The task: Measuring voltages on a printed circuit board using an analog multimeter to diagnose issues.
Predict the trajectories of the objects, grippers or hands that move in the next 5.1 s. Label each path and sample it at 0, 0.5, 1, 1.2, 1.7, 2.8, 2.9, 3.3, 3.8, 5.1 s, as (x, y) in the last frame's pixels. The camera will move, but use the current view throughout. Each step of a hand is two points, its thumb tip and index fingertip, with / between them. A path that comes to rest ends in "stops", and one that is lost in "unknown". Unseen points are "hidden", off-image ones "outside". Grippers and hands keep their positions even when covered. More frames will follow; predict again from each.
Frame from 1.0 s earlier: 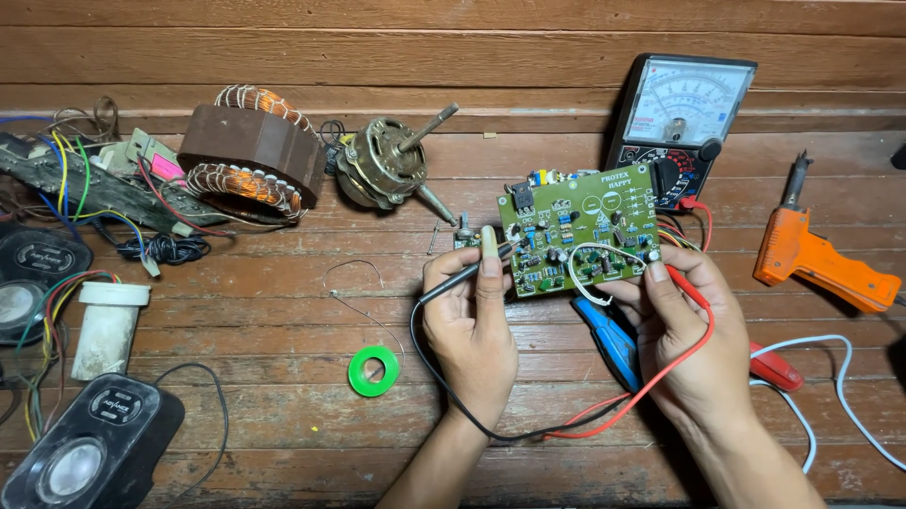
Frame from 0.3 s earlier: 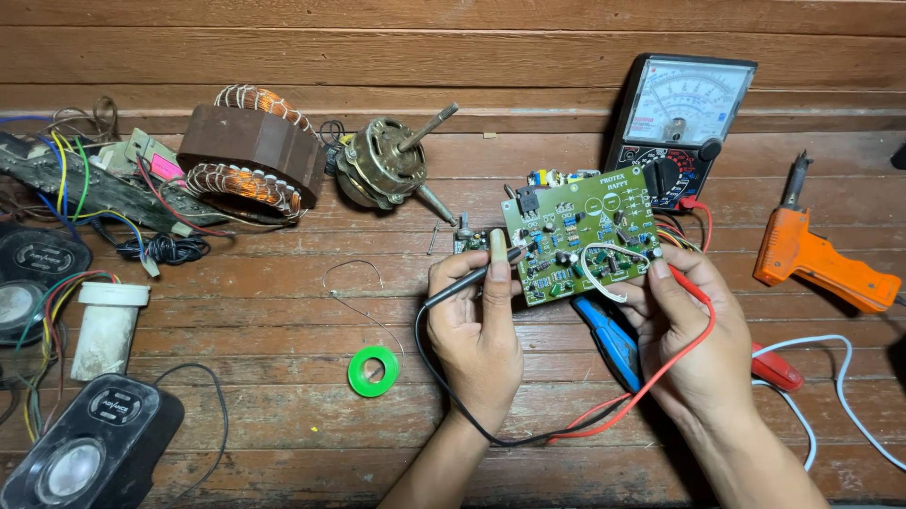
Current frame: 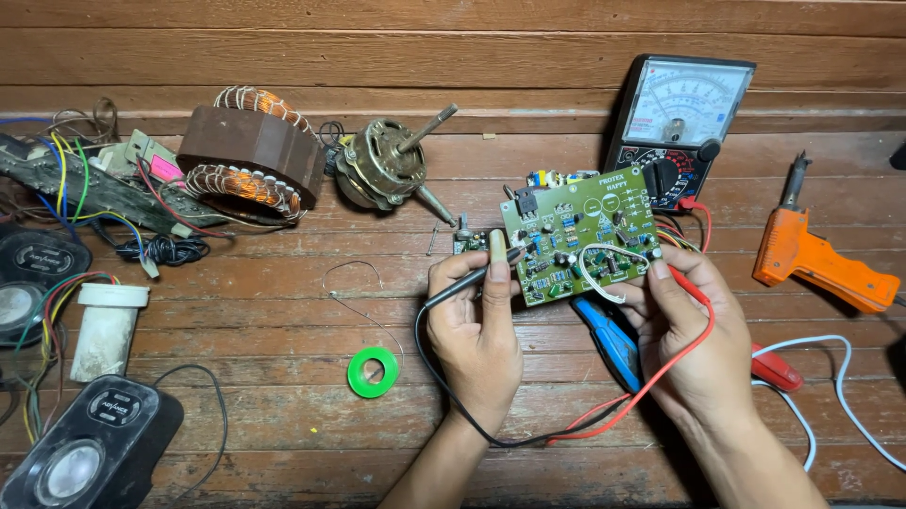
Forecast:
green printed circuit board: (582, 235) (583, 233) (587, 237) (586, 239) (591, 243) (582, 239) (579, 239) (574, 237) (575, 230) (604, 211)
black multimeter probe: (470, 279) (471, 279) (480, 285) (483, 287) (491, 296) (481, 285) (477, 284) (469, 278) (467, 276) (437, 274)
left hand: (496, 267)/(489, 260) (497, 268)/(490, 261) (508, 276)/(500, 266) (511, 277)/(502, 268) (523, 287)/(513, 273) (509, 276)/(501, 266) (504, 272)/(496, 263) (493, 268)/(487, 260) (488, 267)/(484, 259) (450, 262)/(457, 241)
right hand: (655, 265)/(652, 252) (657, 263)/(652, 251) (656, 262)/(647, 250) (655, 262)/(642, 247) (653, 259)/(644, 249) (650, 262)/(638, 248) (651, 261)/(636, 248) (648, 263)/(639, 249) (642, 266)/(638, 253) (661, 264)/(672, 255)

